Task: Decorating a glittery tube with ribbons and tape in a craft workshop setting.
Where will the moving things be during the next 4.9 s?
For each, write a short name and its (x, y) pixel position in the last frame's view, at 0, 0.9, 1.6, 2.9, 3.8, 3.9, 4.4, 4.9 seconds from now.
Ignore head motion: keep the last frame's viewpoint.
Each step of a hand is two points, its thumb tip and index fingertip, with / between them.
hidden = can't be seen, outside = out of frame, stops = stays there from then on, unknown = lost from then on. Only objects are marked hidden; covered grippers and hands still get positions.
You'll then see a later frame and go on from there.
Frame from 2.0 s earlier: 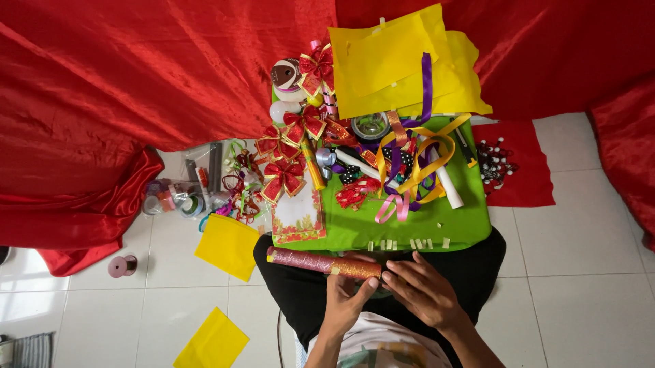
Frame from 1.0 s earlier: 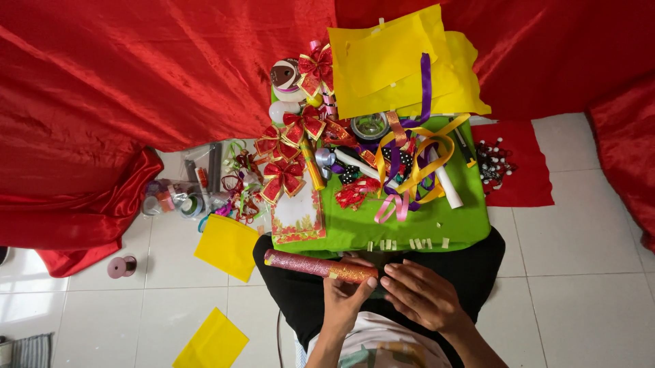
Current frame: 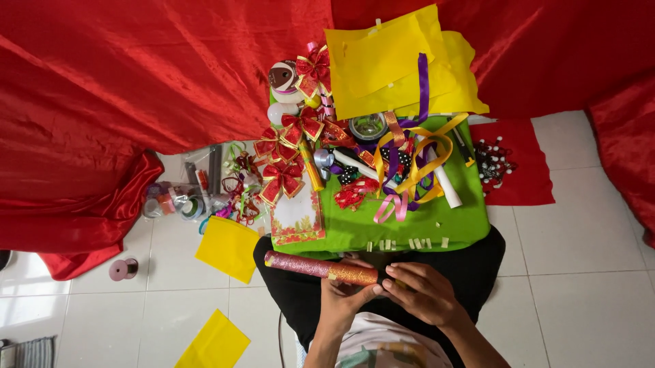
black polka-dot ribbon strip: (382, 274) (382, 282) (376, 270) (377, 262) (381, 265) (382, 267) (380, 274) (382, 270)
left hand: (382, 285)/(371, 271) (378, 284)/(366, 268) (373, 267)/(357, 255) (375, 264)/(366, 259) (375, 271)/(368, 258) (377, 272)/(369, 258) (371, 269)/(362, 259) (377, 278)/(366, 263)
right hand: (381, 291)/(384, 281) (384, 274)/(380, 268) (381, 287)/(377, 281) (388, 279)/(377, 268) (388, 273)/(383, 265) (387, 272)/(384, 266) (378, 311)/(383, 291) (386, 284)/(383, 272)

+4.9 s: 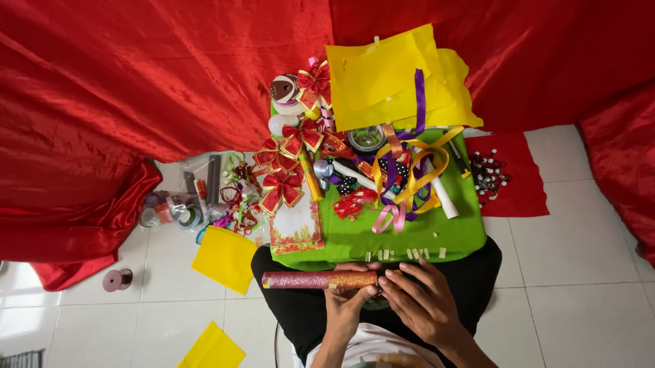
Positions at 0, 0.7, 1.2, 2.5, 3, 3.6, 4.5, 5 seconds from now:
glittery pink and orange tube: (330, 280) (332, 280) (333, 277) (329, 278) (329, 277) (329, 277) (330, 277) (318, 272)
black polka-dot ribbon strip: (381, 278) (382, 277) (384, 278) (376, 277) (378, 278) (379, 280) (380, 281) (394, 245)
left hand: (376, 286)/(365, 271) (379, 286)/(367, 271) (380, 285)/(367, 271) (374, 283)/(363, 270) (375, 286)/(363, 273) (375, 287)/(364, 273) (373, 284)/(362, 270) (355, 277)/(347, 263)
right hand: (385, 292)/(382, 280) (388, 297)/(382, 281) (386, 293)/(385, 280) (380, 291)/(378, 281) (384, 293)/(379, 282) (385, 293)/(380, 282) (382, 292)/(379, 277) (404, 240)/(403, 235)

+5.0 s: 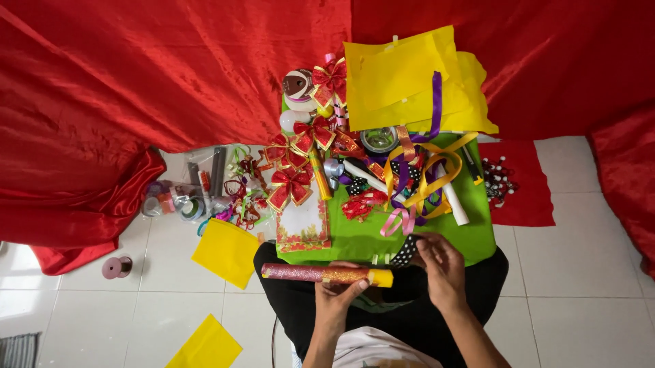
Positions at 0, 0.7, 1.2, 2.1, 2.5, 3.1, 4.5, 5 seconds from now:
glittery pink and orange tube: (327, 274) (313, 270) (305, 273) (306, 270) (327, 264) (342, 263) (373, 293) (329, 289)
black polka-dot ribbon strip: (406, 250) (366, 220) (357, 220) (342, 221) stops
left hand: (366, 280)/(357, 266) (352, 275)/(341, 262) (343, 274)/(331, 263) (344, 271)/(333, 261) (350, 270)/(351, 259) (331, 258)/(328, 253) (372, 293)/(369, 304) (346, 270)/(348, 279)
right hand: (417, 246)/(415, 240) (366, 214)/(364, 202) (375, 211)/(370, 204) (368, 246)/(356, 242) (374, 273)/(369, 263) (376, 294)/(368, 286) (388, 303)/(377, 279) (357, 232)/(354, 224)

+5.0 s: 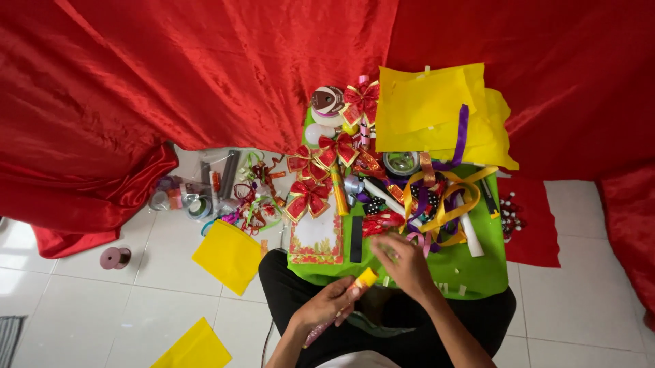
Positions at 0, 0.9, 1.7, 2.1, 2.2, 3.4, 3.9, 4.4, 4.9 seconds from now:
glittery pink and orange tube: (342, 305) (338, 308) (363, 307) (364, 313) (368, 316) (389, 320) (388, 319) (394, 318) (395, 318)
thin red ribbon: hidden (436, 184) (378, 251) (376, 257) (374, 256) (377, 256) (372, 256) stops
left hand: (361, 288)/(361, 297) (351, 283)/(355, 289) (365, 284)/(372, 282) (373, 289)/(377, 290) (375, 290)/(378, 288) (388, 309)/(382, 290) (389, 307)/(384, 291) (388, 306)/(385, 277) (368, 281)/(377, 293)
right hand: (374, 251)/(371, 242) (439, 188)/(437, 186) (374, 276)/(376, 267) (375, 280)/(373, 271) (373, 279)/(374, 271) (381, 279)/(378, 271) (374, 287)/(371, 273) (376, 302)/(370, 280) (383, 304)/(369, 289)

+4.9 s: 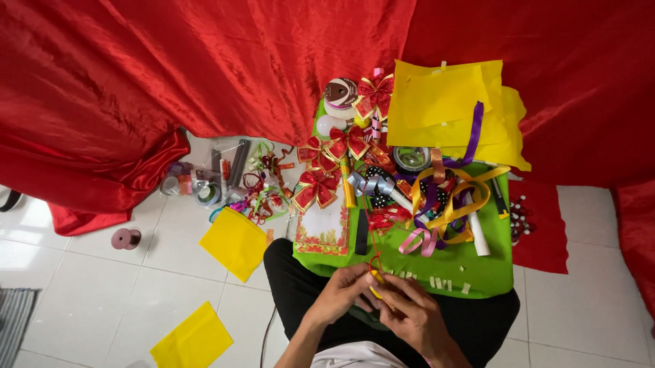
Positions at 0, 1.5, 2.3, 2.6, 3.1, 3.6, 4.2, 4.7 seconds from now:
glittery pink and orange tube: (397, 311) (422, 310) (429, 310) (433, 308) (438, 307) (441, 307) (442, 307) (443, 323)
thin red ribbon: (376, 250) (385, 264) (399, 265) (393, 265) (394, 266) (395, 266) (395, 266) (406, 266)
left hand: (372, 274)/(380, 287) (375, 293)/(378, 298) (369, 287)/(374, 295) (371, 286)/(377, 295) (375, 289)/(379, 298) (397, 303)/(392, 303) (399, 303)/(394, 303) (398, 313)/(395, 309)
right hand: (385, 297)/(372, 281) (391, 314)/(372, 300) (393, 312)/(388, 295) (401, 308)/(392, 296) (404, 307)/(399, 299) (402, 311)/(405, 307) (403, 312)/(404, 306) (414, 305)/(410, 303)

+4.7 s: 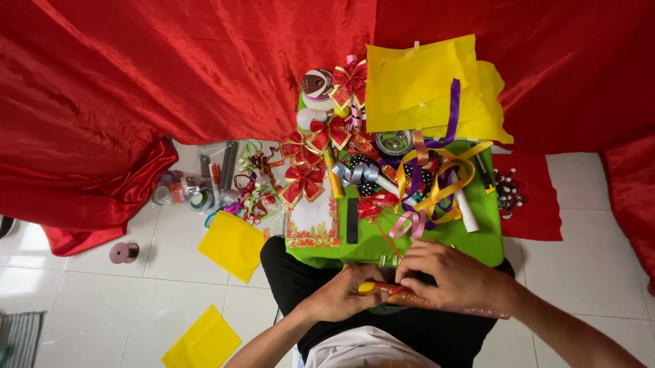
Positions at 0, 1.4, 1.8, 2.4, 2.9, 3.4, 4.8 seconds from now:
glittery pink and orange tube: (432, 301) (411, 256) (416, 265) (419, 283) (424, 282) (416, 285) (384, 238)
thin red ribbon: (392, 248) (372, 266) (392, 251) (380, 279) (393, 277) (402, 278) (438, 216)
left hand: (387, 296)/(385, 292) (373, 266)/(366, 272) (376, 274)/(369, 276) (379, 290)/(370, 287) (379, 287)/(371, 278) (373, 288)/(372, 282) (335, 247)/(336, 247)
right hand: (402, 286)/(398, 284) (373, 292)/(375, 299) (388, 289)/(383, 289) (379, 266)/(377, 265) (383, 273)/(385, 282) (394, 272)/(386, 271) (478, 151)/(470, 150)

